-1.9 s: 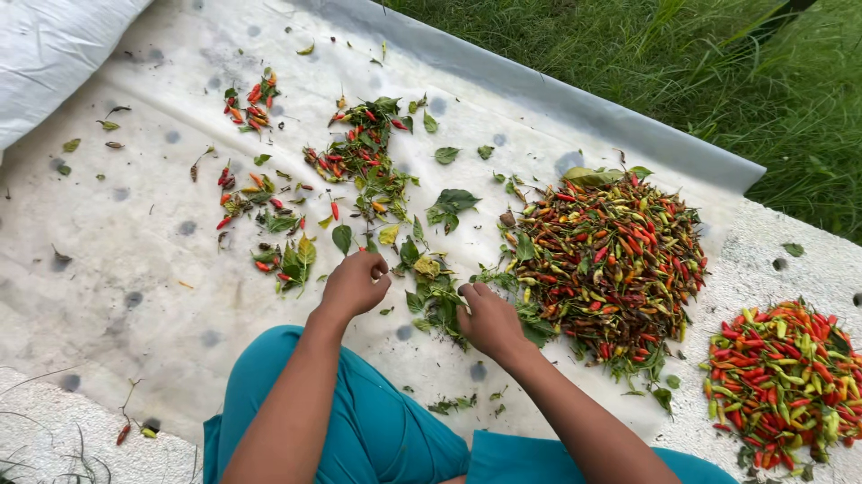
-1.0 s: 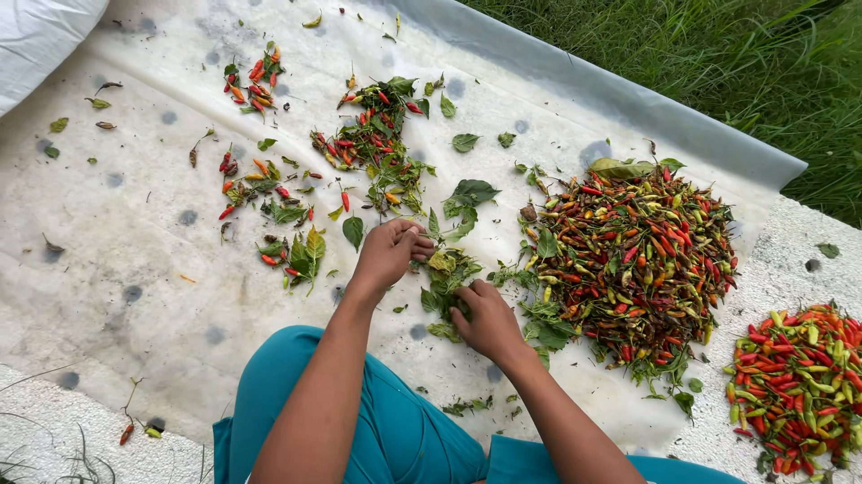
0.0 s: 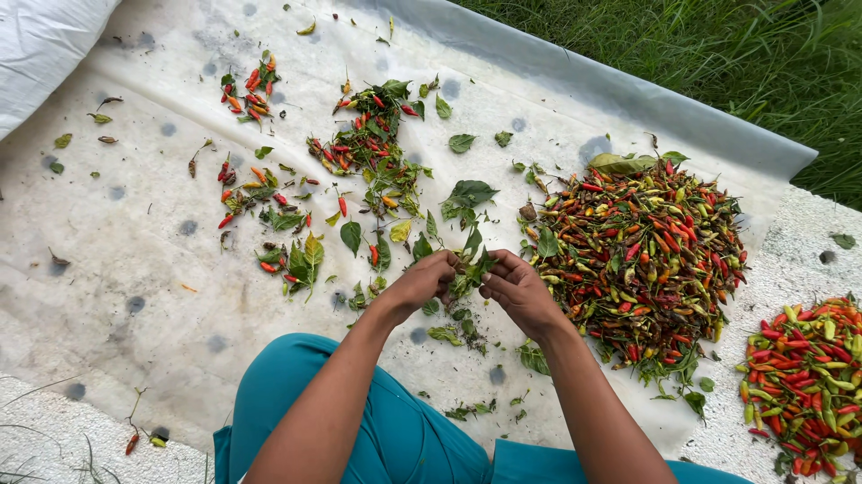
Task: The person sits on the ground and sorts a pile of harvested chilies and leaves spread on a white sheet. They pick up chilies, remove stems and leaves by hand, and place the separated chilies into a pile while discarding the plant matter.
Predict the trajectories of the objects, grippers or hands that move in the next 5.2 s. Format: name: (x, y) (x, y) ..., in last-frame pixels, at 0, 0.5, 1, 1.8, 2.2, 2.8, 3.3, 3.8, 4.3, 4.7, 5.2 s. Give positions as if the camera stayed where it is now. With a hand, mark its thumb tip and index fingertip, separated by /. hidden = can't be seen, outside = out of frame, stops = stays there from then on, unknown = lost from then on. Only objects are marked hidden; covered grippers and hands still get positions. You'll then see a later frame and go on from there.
bunch of green chili leaves: (466, 274) (465, 266) (237, 179) (446, 236) (459, 238) (468, 255) (475, 262) (455, 251) (458, 264) (459, 266) (467, 270)
small red chili: hidden hidden hidden (486, 249) (463, 265) hidden hidden (484, 298) (500, 290) (513, 283) hidden
left hand: (452, 270)/(460, 275) (464, 256)/(469, 280) (241, 189)/(276, 210) (436, 241)/(460, 251) (443, 230)/(449, 232) (447, 248)/(453, 232) (465, 256)/(470, 263) (438, 235)/(454, 252) (445, 238)/(458, 256) (457, 241)/(462, 268) (464, 253)/(480, 274)
right hand: (483, 277)/(481, 261) (467, 271)/(471, 268) (364, 307)/(361, 303) (461, 280)/(456, 307) (464, 276)/(477, 264) (462, 282)/(455, 289) (474, 296)/(477, 305) (482, 274)/(466, 274) (503, 266)/(497, 261) (515, 262)/(500, 249) (478, 282)/(476, 276)

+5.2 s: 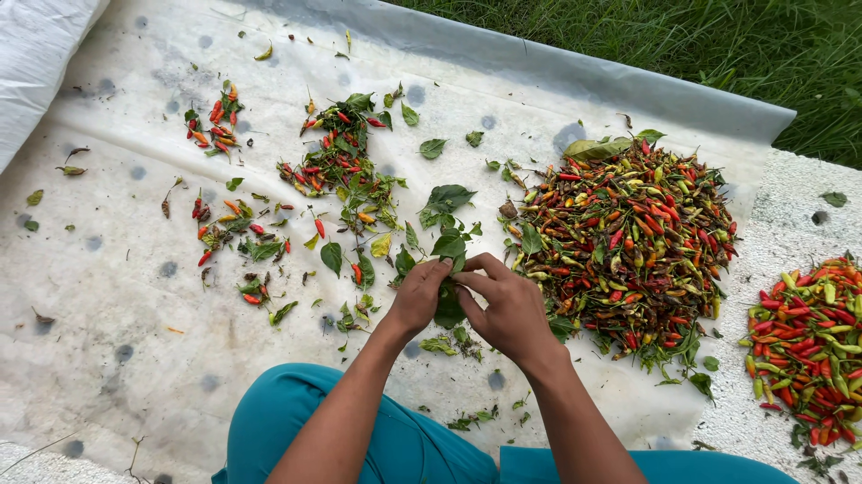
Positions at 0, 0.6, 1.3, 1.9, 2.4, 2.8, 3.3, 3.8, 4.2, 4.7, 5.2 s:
bunch of green chili leaves: (448, 276) (442, 264) (275, 235) (438, 284) (433, 282) (413, 265) (398, 260) (425, 279) (426, 270) (423, 269) (394, 266)
small red chili: hidden hidden hidden hidden hidden hidden (448, 272) hidden hidden hidden (488, 294)
left hand: (446, 258)/(464, 278) (443, 254)/(443, 285) (245, 206)/(274, 231) (431, 281)/(427, 286) (421, 327)/(452, 266) (425, 264)/(431, 259) (396, 242)/(404, 235) (447, 284)/(448, 277) (427, 267)/(435, 259) (419, 264)/(426, 259) (408, 253)/(404, 257)
right hand: (457, 289)/(454, 283) (451, 293)/(448, 290) (457, 281)/(447, 275) (491, 275)/(490, 271) (496, 274)/(494, 258) (492, 278)/(490, 265) (468, 265)/(456, 265) (443, 285)/(447, 280) (453, 286)/(453, 284) (448, 283)/(457, 280) (470, 271)/(460, 265)

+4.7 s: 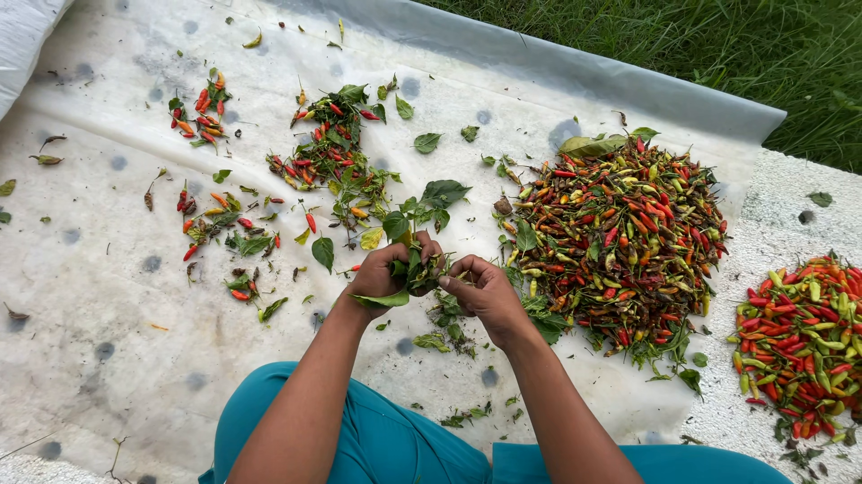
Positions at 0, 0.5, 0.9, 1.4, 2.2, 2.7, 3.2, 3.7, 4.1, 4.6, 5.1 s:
bunch of green chili leaves: (418, 266) (388, 262) (414, 257) (405, 259) (415, 262) (418, 259) (423, 258) (417, 257) (432, 263) (425, 262) (413, 253)
small red chili: hidden (483, 291) (478, 293) (472, 295) hidden hidden hidden (461, 295) hidden hidden hidden
left hand: (414, 261)/(421, 256) (403, 250)/(398, 253) (451, 263)/(447, 265) (433, 260)/(432, 265) (446, 243)/(449, 253) (450, 249)/(447, 256) (448, 254)/(448, 267) (446, 256)/(438, 269) (443, 283)/(447, 268) (430, 276)/(433, 286) (430, 260)/(420, 276)
right hand: (442, 280)/(452, 277) (465, 268)/(455, 263) (464, 273)/(453, 270) (466, 281)/(444, 268) (437, 273)/(442, 273) (446, 273)/(442, 291) (455, 282)/(442, 287) (458, 267)/(455, 259) (457, 279)/(444, 276) (470, 289)/(459, 290) (469, 270)/(455, 263)

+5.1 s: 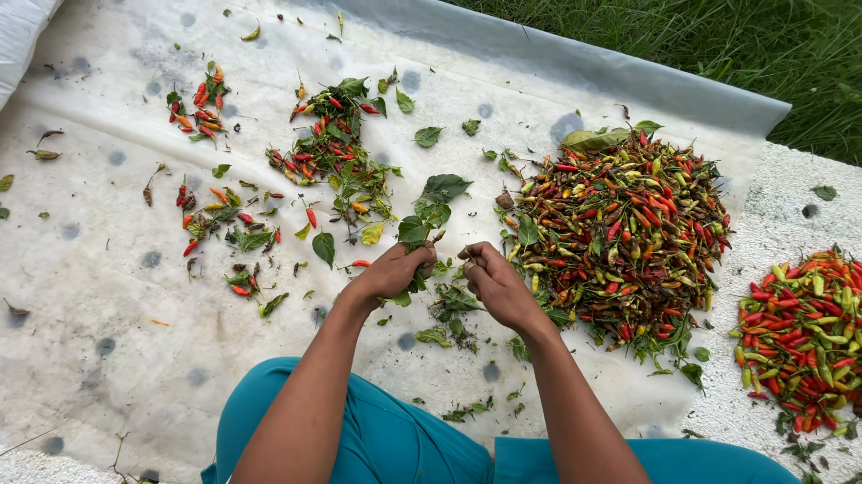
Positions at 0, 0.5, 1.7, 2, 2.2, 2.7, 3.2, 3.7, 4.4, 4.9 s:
bunch of green chili leaves: (415, 249) (412, 246) (517, 231) (658, 271) (751, 310) (780, 292) (634, 309) (442, 288) (341, 250) (265, 256)
small clump of green leaves: hidden hidden (583, 324) hidden hidden hidden hidden hidden (517, 336) (517, 327)
left hand: (432, 256)/(423, 272) (428, 253)/(420, 268) (537, 237)/(528, 255) (688, 278)/(678, 302) (780, 317)/(767, 347) (786, 296)/(776, 313) (647, 249)/(670, 276) (429, 235)/(444, 257) (319, 203)/(335, 227) (223, 219)/(245, 237)
right hand: (471, 266)/(457, 258) (468, 297)/(465, 293) (573, 252)/(566, 256) (787, 296)/(767, 285) outside (843, 293)/(818, 303) (749, 245)/(732, 226) (527, 304)/(515, 284) (512, 348)/(501, 329) (508, 331)/(499, 303)

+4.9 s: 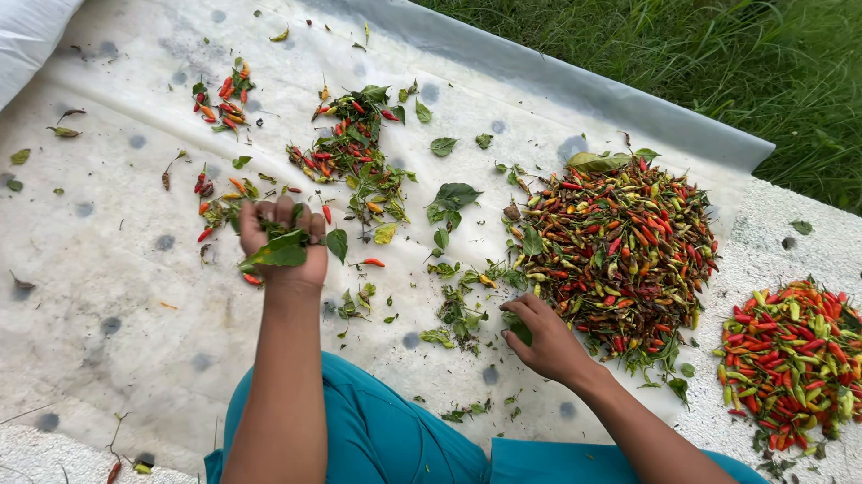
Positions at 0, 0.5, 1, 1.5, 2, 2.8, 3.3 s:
bunch of green chili leaves: (283, 242) (327, 220) (272, 225) (281, 219) (284, 222) (296, 219) (404, 222)
large dark green leaf: (457, 195) (457, 195) (457, 195) (445, 211) (408, 279) (407, 234) (491, 274)
small clump of green leaves: (517, 327) (480, 311) (423, 262) hidden hidden hidden (492, 281)
left hand: (246, 203)/(267, 221) (289, 202)/(308, 208) (220, 207)/(246, 214) (231, 198)/(256, 205) (246, 191)/(262, 203) (259, 184)/(275, 197) (398, 188)/(403, 204)
right hand: (507, 330)/(501, 304) (482, 316)/(470, 309) (430, 266)/(421, 255) (454, 220)/(444, 213) (415, 281)/(399, 271) (398, 236)/(398, 228) (508, 266)/(500, 258)

